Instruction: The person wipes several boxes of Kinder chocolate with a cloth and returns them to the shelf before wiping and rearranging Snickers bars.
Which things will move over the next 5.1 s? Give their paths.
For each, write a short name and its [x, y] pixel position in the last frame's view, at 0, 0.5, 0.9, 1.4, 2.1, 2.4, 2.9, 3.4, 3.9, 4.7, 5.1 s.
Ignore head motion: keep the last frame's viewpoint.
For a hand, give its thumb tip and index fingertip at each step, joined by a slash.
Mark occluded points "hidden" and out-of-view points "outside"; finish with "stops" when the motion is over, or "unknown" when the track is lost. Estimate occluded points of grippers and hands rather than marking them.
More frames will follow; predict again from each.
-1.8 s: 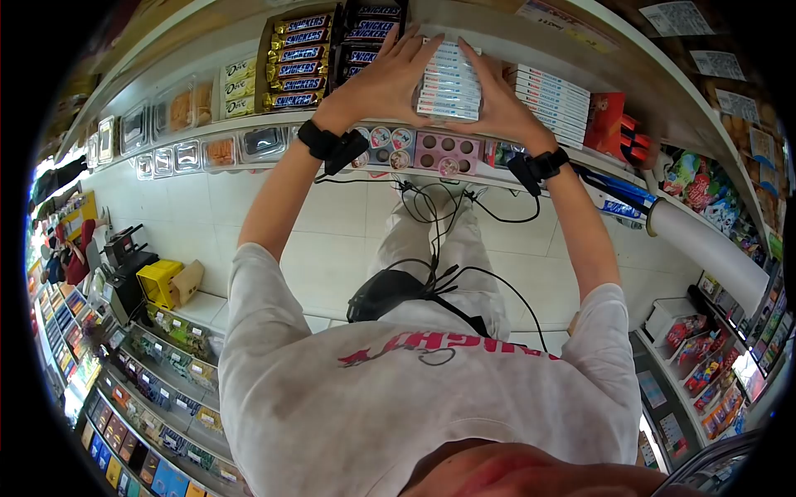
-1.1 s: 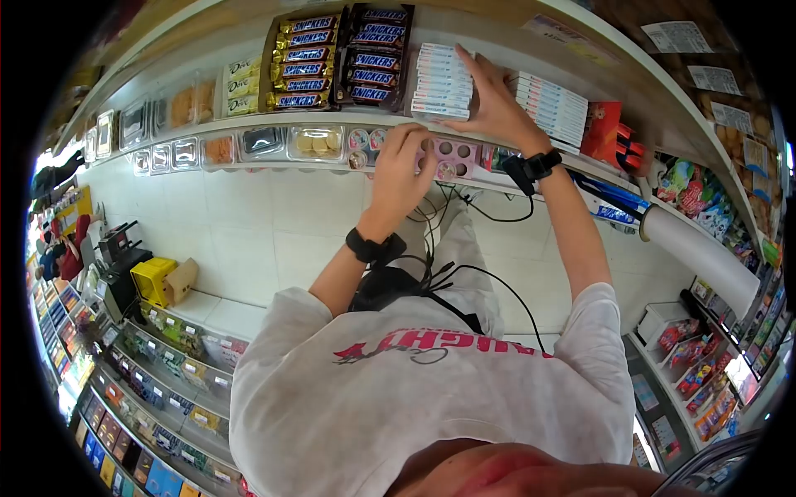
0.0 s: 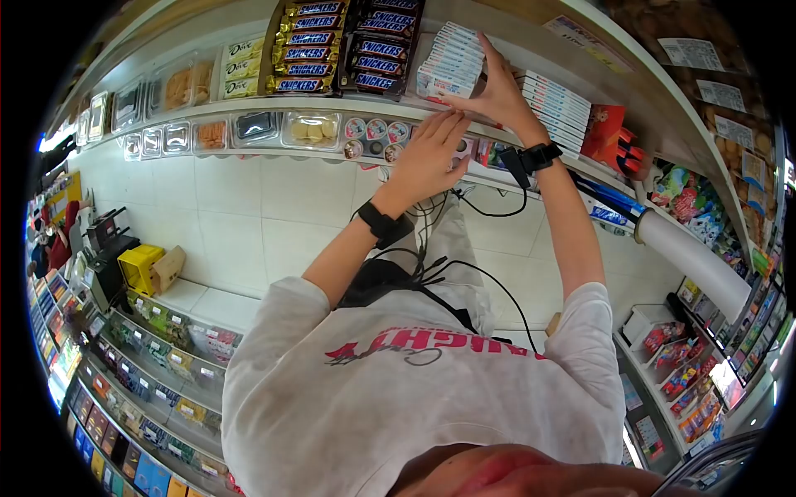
stack of white Kinder chocolate boxes: [451, 63] [445, 62] [443, 62] [452, 67] [444, 74] stops
left hand: [465, 158]/[468, 119] [477, 147]/[478, 119] [471, 150]/[474, 121] [485, 159]/[481, 118] [495, 159]/[492, 122] [493, 157]/[491, 123] [492, 161]/[492, 125] [478, 157]/[473, 112] [455, 165]/[452, 105] [449, 149]/[437, 96] [466, 148]/[455, 97]
right hand: [447, 102]/[480, 35] [444, 101]/[475, 33] [441, 103]/[474, 33] [445, 86]/[494, 47] [460, 63]/[464, 71] [456, 64]/[470, 76] [461, 81]/[461, 88] [486, 106]/[481, 100] [457, 143]/[459, 123] [459, 149]/[466, 126] [456, 155]/[463, 119]

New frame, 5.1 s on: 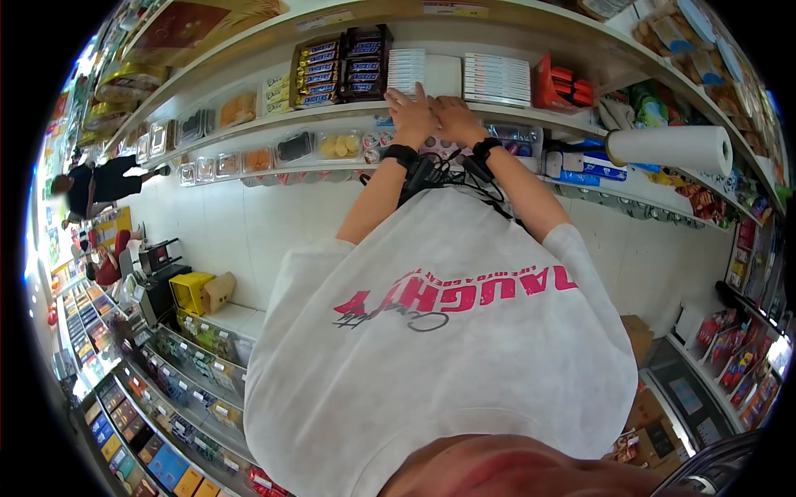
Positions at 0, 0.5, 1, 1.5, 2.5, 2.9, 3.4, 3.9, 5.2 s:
gray wiping cloth: [617, 114] [617, 114] [617, 114] [617, 114] [647, 132] [659, 139] [694, 244] [461, 243] [376, 163]
left hand: [435, 118]/[417, 85] [433, 114]/[417, 83] [430, 116]/[415, 85] [424, 103]/[407, 95] [429, 110]/[409, 105] [476, 113]/[458, 105] [568, 156]/[567, 130] [458, 266]/[456, 227] [342, 164]/[361, 160]
right hand: [429, 126]/[429, 99] [432, 130]/[429, 99] [426, 126]/[427, 100] [556, 126]/[548, 117] [626, 123]/[637, 100] [657, 136]/[661, 132] [708, 242]/[702, 241] [460, 246]/[462, 221] [416, 158]/[417, 141]

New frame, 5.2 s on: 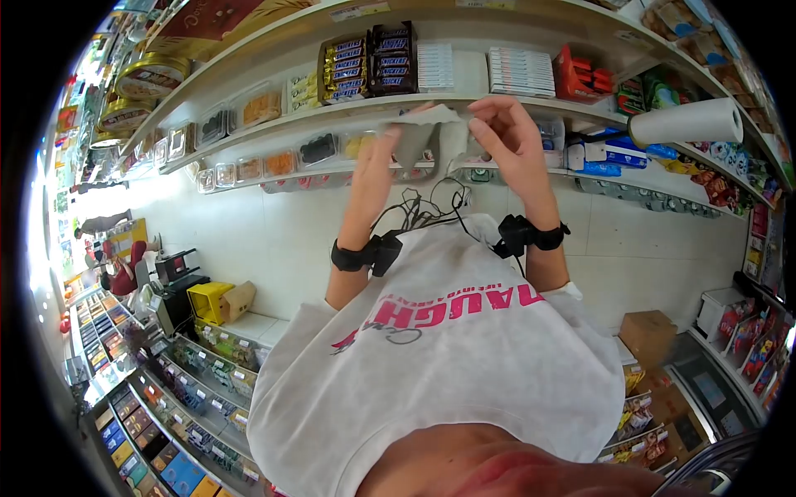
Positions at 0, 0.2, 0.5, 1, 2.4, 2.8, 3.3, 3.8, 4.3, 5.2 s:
gray wiping cloth: [432, 133] [416, 120] [412, 125] [303, 123] [358, 120] [309, 137] [318, 155] [360, 93] [347, 80] [328, 57]
gold Snickers bar: [347, 93] [347, 93] [347, 93] [347, 93] [347, 93] [347, 93] [347, 93] hidden hidden [315, 80]
left hand: [397, 133]/[412, 134] [395, 118]/[406, 121] [395, 122]/[403, 118] [274, 116]/[283, 117] [306, 113]/[315, 99] [282, 132]/[300, 107] [286, 119]/[309, 123] [316, 94]/[323, 91] [352, 94]/[350, 91] [314, 93]/[314, 86]
right hand: [474, 125]/[473, 110] [460, 130]/[452, 116] [406, 117]/[405, 90] [300, 119]/[295, 96] [347, 106]/[367, 100] [295, 172]/[303, 159] [307, 134]/[327, 124] [350, 92]/[361, 84] [340, 92]/[348, 88] [317, 61]/[322, 52]

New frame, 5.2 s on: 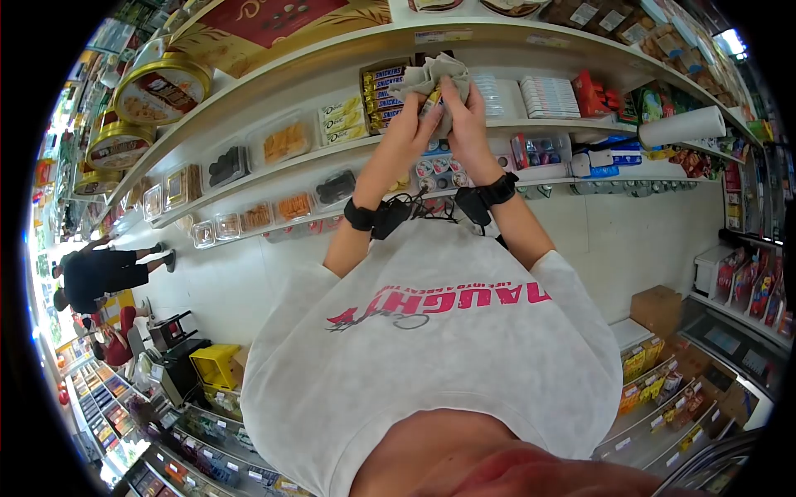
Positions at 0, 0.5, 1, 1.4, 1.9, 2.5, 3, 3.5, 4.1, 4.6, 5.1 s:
gray wiping cloth: [434, 78] [407, 75] [412, 78] [406, 88] [423, 133] [407, 145] [382, 172] [386, 133] [434, 103] [442, 130] [540, 148]
gold Snickers bar: [432, 101] [422, 95] [431, 90] [431, 85] [411, 106] [377, 123] [325, 132] [374, 154] [399, 142] [460, 95] [504, 115]
left hand: [439, 114]/[429, 107] [418, 118]/[414, 129] [426, 125]/[425, 117] [427, 124]/[420, 116] [400, 106]/[403, 101] [337, 106]/[353, 102] [313, 133]/[319, 121] [374, 171]/[356, 130] [391, 153]/[403, 134] [434, 93]/[458, 98] [510, 103]/[501, 101]
right hand: [452, 80]/[443, 71] [450, 79]/[432, 72] [442, 84]/[428, 70] [441, 88]/[423, 82] [410, 133]/[407, 117] [401, 141]/[396, 138] [376, 155]/[380, 147] [395, 122]/[391, 120] [424, 127]/[434, 108] [446, 165]/[432, 135] [541, 118]/[521, 122]

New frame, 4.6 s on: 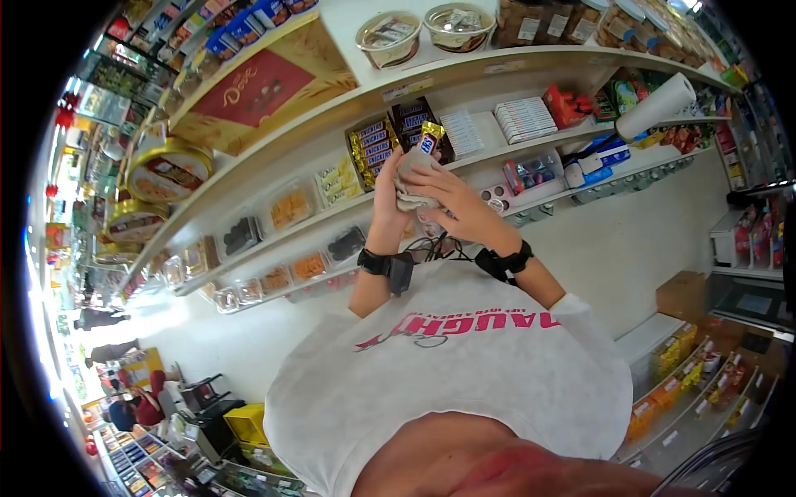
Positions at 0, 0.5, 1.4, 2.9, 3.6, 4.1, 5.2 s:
gray wiping cloth: [415, 181] [516, 173] [496, 136] [402, 162] [435, 114] [462, 107] [452, 140]
gold Snickers bar: [427, 144] [473, 151] [459, 127] stops
gold Snickers bar: hidden hidden hidden [394, 144] [418, 125] [450, 132] [434, 120]
left hand: [403, 148]/[426, 147] [478, 138]/[471, 137] [411, 151]/[410, 148] [393, 162]/[386, 149] [422, 151]/[408, 133] [446, 157]/[434, 132] [410, 134]/[399, 116]
right hand: [426, 211]/[407, 187] [509, 145]/[495, 153] [495, 137]/[495, 137] [408, 134]/[399, 137] [458, 106]/[431, 98] [489, 86]/[462, 87] [436, 134]/[435, 120]

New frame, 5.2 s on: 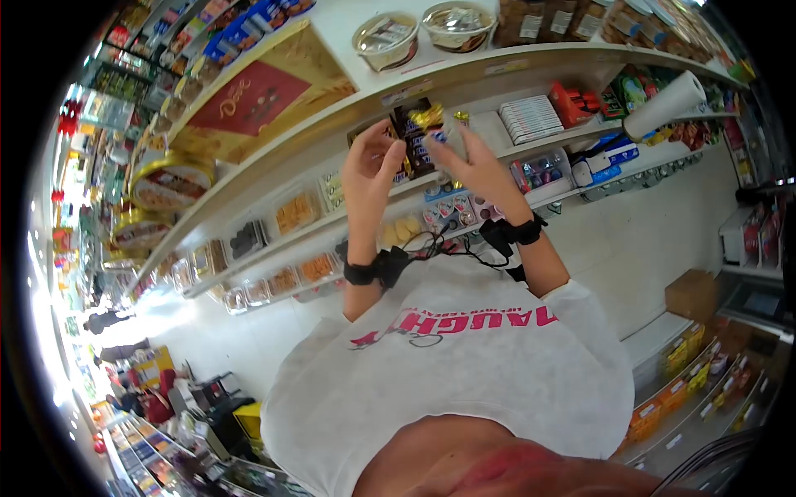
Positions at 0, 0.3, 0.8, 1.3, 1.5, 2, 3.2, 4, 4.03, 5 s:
gray wiping cloth: [450, 149] [418, 179] [394, 190] [429, 162] [404, 142] [475, 126] [380, 191] [475, 170] [472, 165] [486, 137]
gold Snickers bar: [432, 129] [392, 168] [363, 181] [320, 187] [387, 168] [433, 178] [337, 196] [440, 163] [441, 162] [464, 129]
left hand: [405, 145]/[394, 126] [373, 158]/[380, 154] [329, 171]/[339, 165] [318, 176]/[329, 168] [390, 170]/[399, 168] [429, 162]/[447, 164] [332, 182]/[340, 178] [434, 158]/[431, 152] [436, 155]/[432, 150] [473, 153]/[472, 135]
right hand: [433, 144]/[433, 129] [401, 189]/[398, 177] [379, 188]/[383, 186] [422, 146]/[425, 147] [407, 129]/[397, 132] [484, 116]/[477, 115] [372, 192]/[382, 186] [464, 167]/[469, 166] [463, 170]/[467, 167] [478, 138]/[485, 128]

